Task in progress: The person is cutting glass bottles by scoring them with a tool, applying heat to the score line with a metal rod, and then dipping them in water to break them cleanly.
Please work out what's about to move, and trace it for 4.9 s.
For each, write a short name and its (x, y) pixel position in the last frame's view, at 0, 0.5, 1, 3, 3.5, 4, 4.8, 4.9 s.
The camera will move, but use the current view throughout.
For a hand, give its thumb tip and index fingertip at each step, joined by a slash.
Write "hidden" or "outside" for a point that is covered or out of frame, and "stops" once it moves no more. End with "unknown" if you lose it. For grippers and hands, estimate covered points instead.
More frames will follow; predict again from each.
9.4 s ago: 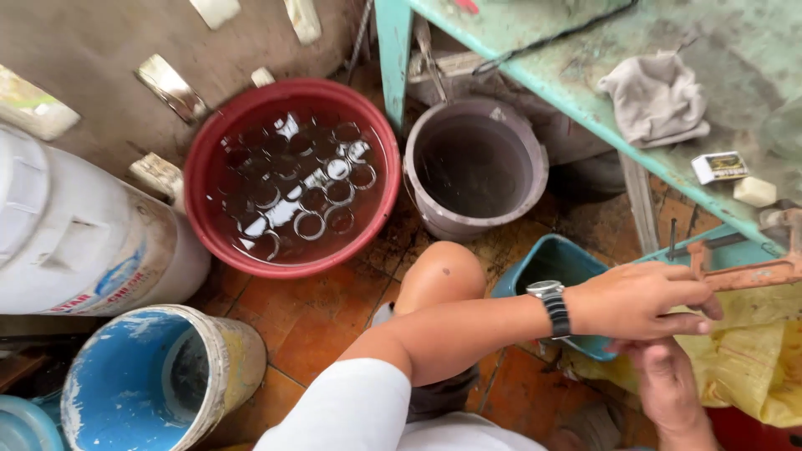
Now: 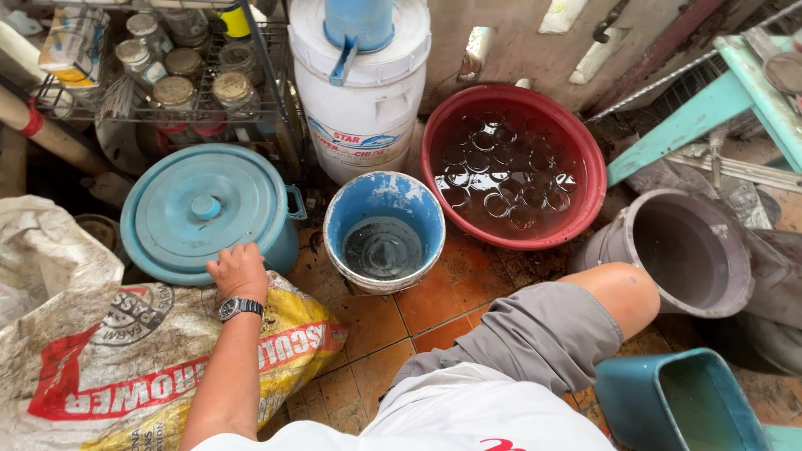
left hand: (262, 257)/(252, 257) (259, 252)/(248, 256) (320, 238)/(317, 228) (214, 211)/(199, 210) unknown

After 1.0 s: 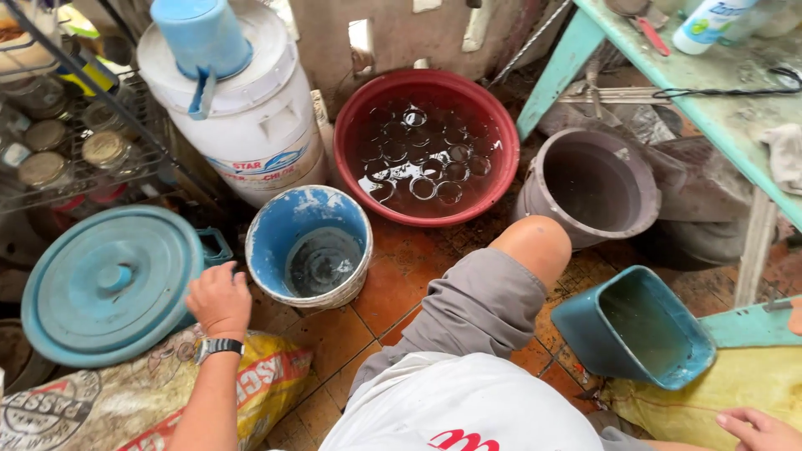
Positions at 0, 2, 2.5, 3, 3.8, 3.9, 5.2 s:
left hand: (240, 276)/(234, 268) (123, 281)/(109, 285) unknown
right hand: (718, 417)/(721, 418) (733, 439)/outside (725, 425)/(743, 434) (699, 400)/(725, 402) (722, 424)/(750, 450) (738, 432)/outside outside

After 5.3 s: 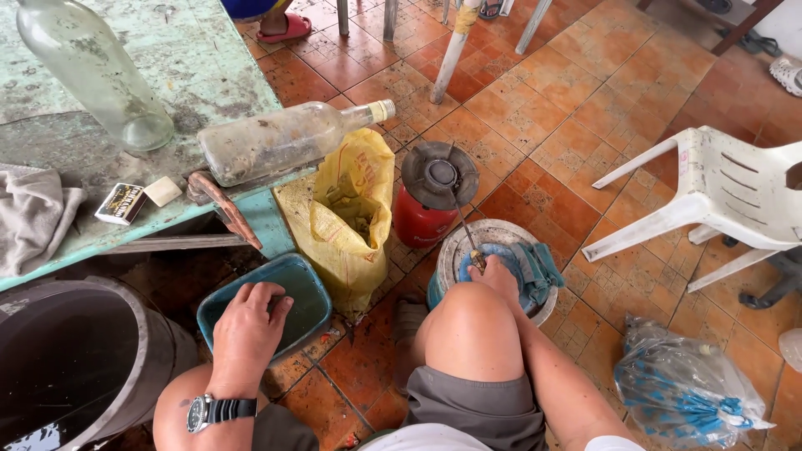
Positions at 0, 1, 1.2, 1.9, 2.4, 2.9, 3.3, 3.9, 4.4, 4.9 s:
hooked metal rod with wooden handle: (470, 238) (424, 189) (398, 212) (347, 225) (348, 227) (349, 229) (348, 225) (351, 226) stops
left hand: (287, 301)/(279, 294) (295, 271)/(275, 275) (273, 185)/(249, 155) (275, 168)/(252, 123) (276, 171)/(257, 107) (270, 167)/(262, 124) (274, 166)/(249, 108) (268, 166)/(248, 115) stops
right hand: (471, 267)/(487, 265) (422, 247)/(413, 254) (413, 257)/(393, 275) (370, 275)/(367, 300) (370, 273)/(369, 300) (371, 276)/(370, 303) (371, 271)/(371, 298) stops

